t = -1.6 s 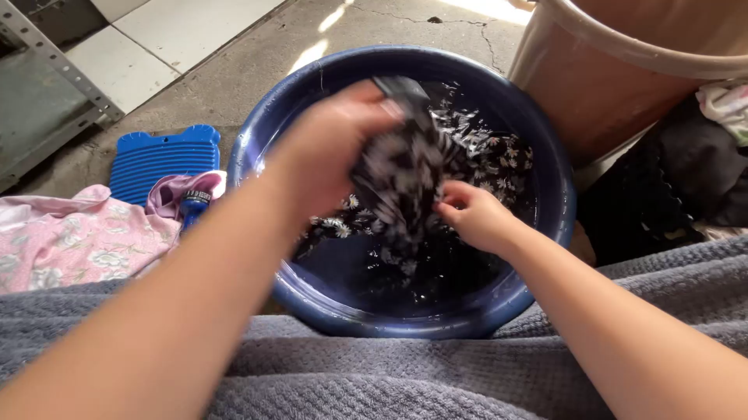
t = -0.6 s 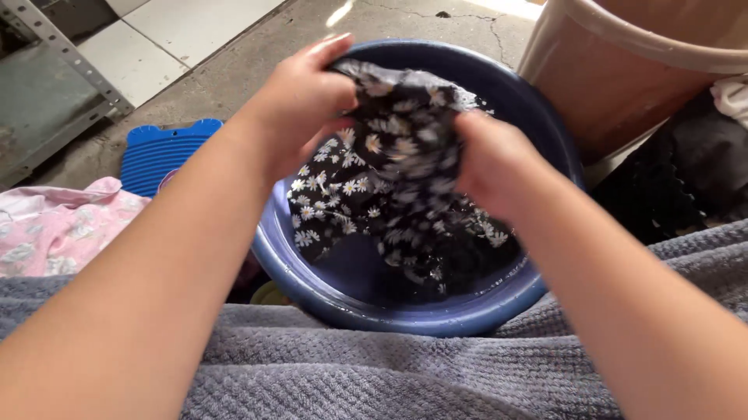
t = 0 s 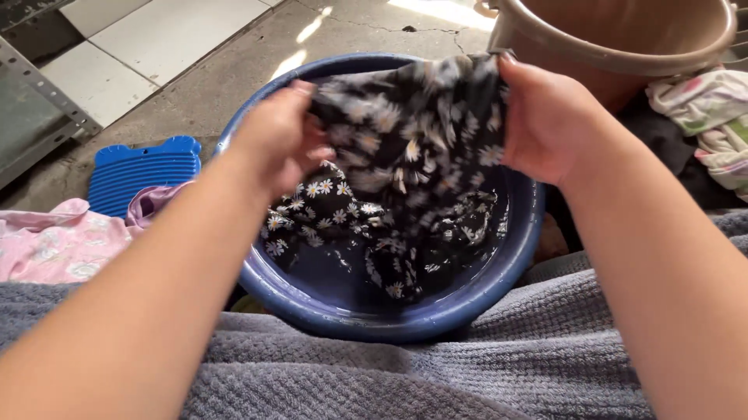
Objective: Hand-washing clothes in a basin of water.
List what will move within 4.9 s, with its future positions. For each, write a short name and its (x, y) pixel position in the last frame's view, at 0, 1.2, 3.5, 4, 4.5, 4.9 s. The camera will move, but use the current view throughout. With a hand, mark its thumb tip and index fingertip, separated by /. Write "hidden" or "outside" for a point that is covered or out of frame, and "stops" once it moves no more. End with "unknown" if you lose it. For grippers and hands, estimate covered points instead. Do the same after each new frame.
black daisy-print garment: (397, 169) (416, 206) (443, 107) (406, 202) (417, 170) (393, 202)
left hand: (317, 89)/(330, 105) (379, 233)/(366, 231) (371, 140)/(365, 141) (390, 118)/(416, 140) (426, 83)/(441, 95) (377, 124)/(374, 138)
right hand: (506, 54)/(462, 67) (453, 144)/(433, 154) unknown

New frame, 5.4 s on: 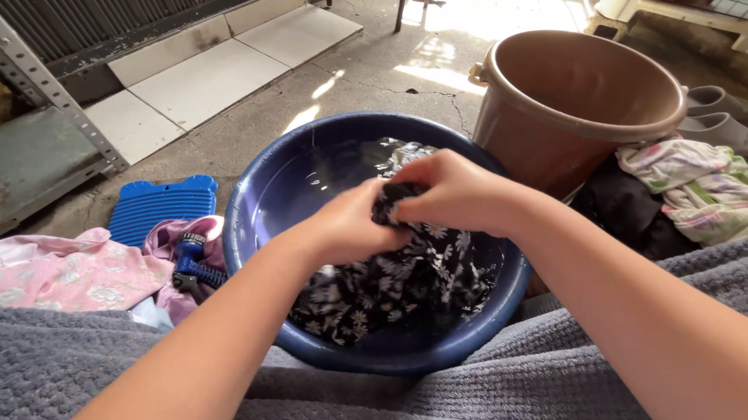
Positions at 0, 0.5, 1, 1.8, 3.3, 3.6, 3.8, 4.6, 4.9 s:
black daisy-print garment: (392, 268) (382, 241) (407, 266) (390, 234) (373, 257) (371, 245) (370, 243) (389, 272) (376, 262)
left hand: (398, 237)/(387, 196) (383, 156)/(395, 149) (414, 220)/(388, 166) (382, 112)/(416, 136) (391, 215)/(397, 205) (356, 137)/(373, 147) (326, 127)/(344, 136) (395, 185)/(399, 186) (355, 166)/(357, 160)
right hand: (404, 216)/(396, 195) (441, 248)/(447, 249) (419, 186)/(425, 193) (437, 173)/(427, 173) (404, 206)/(420, 210) (423, 242)/(422, 241) (449, 243)/(460, 253) (420, 230)/(420, 235) (430, 298)/(452, 292)

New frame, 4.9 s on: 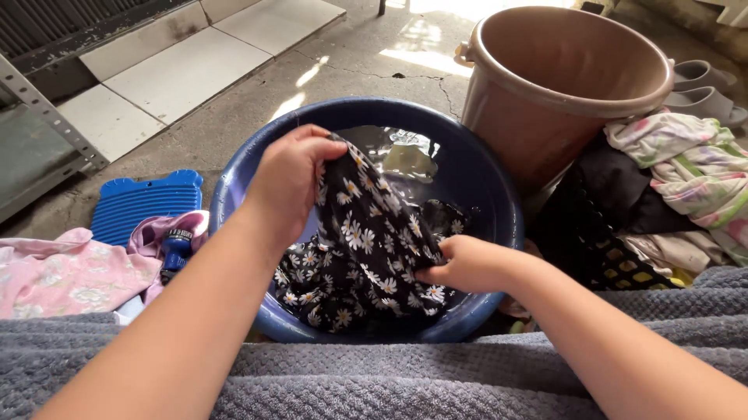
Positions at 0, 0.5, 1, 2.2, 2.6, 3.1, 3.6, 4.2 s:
black daisy-print garment: (365, 245) (407, 266) (376, 259) (358, 227) (358, 271) (360, 263) (355, 210) (356, 224)
left hand: (338, 144)/(340, 137) (402, 310)/(393, 287) (342, 201)/(363, 199) (290, 120)/(329, 125) (325, 209)/(331, 211) (256, 207)/(263, 222) (247, 182)/(269, 187) (323, 233)/(314, 235)
right hand: (421, 280)/(444, 273) (407, 205)/(417, 209) (461, 259)/(474, 256) (435, 264)/(443, 264) (447, 303)/(457, 282) (471, 243)/(457, 254) (503, 78)/(463, 89) (392, 251)/(391, 215)

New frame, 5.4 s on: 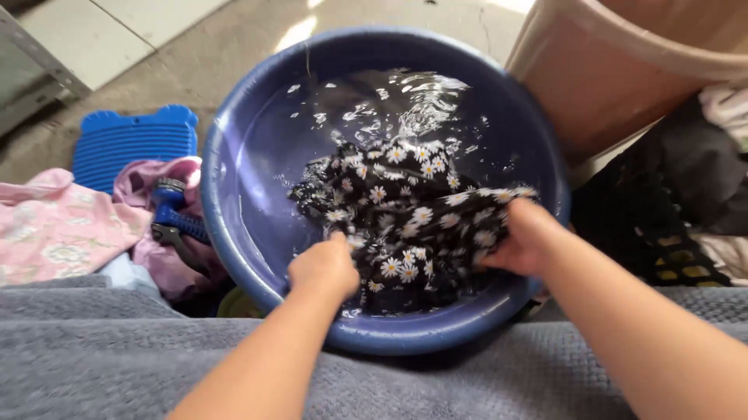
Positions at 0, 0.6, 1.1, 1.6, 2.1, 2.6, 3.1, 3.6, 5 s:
black daisy-print garment: (403, 222) (408, 174) (393, 227) (384, 195) (392, 203) (393, 209) (400, 222) (368, 254) (418, 219)
left hand: (344, 267)/(339, 249) (235, 131)/(266, 132) (253, 156)/(263, 168) (349, 241)/(334, 203) (370, 257)/(353, 238) (361, 275)/(329, 247) (279, 155)/(308, 149) (359, 161)/(376, 136) (439, 115)/(451, 147)
right hand: (491, 193)/(464, 200) outside (518, 177)/(504, 175) (409, 264)/(412, 230) (415, 268)/(420, 246) (451, 87)/(421, 96) (524, 111)/(512, 122) (373, 241)/(398, 138) (483, 123)/(481, 161)

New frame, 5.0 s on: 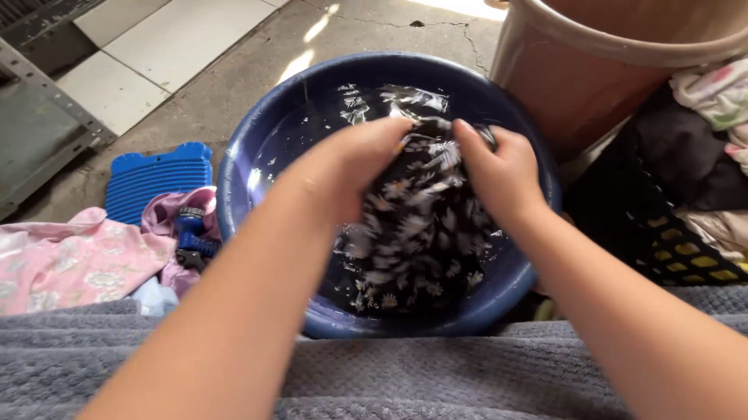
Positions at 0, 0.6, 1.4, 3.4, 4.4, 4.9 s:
black daisy-print garment: (418, 216) (403, 251) (409, 252) (383, 192) (413, 227) (397, 232)
left hand: (423, 126)/(438, 151) (403, 310)/(396, 233) (399, 296)/(379, 252) (297, 218)/(294, 214) (369, 264)/(362, 250) (328, 270)/(325, 261)
right hand: (464, 129)/(469, 161) (434, 302)/(437, 236) (422, 260)/(441, 239) outside (454, 281)/(461, 271) (444, 251)/(448, 255)

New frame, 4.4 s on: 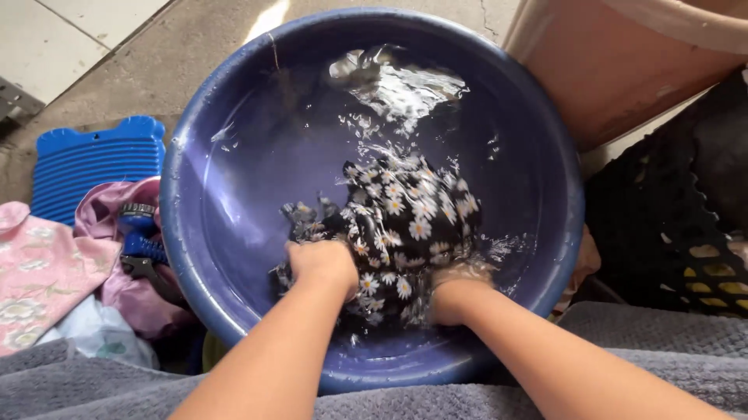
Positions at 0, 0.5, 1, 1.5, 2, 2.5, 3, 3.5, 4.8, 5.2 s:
black daisy-print garment: (395, 239) (375, 254) (401, 340) (308, 249) (333, 323) (298, 334) (363, 283) (347, 251) (370, 277) (364, 238)
left hand: (338, 290)/(330, 267) (281, 312)/(280, 292) (434, 193)/(444, 181) unknown
right hand: (442, 309)/(450, 293) (433, 280)/(437, 281) (447, 241)/(448, 168) (413, 241)/(418, 210) (383, 201)/(388, 205) (382, 300)/(399, 296) (473, 317)/(467, 254) (442, 310)/(440, 255) (434, 107)/(415, 54) outside

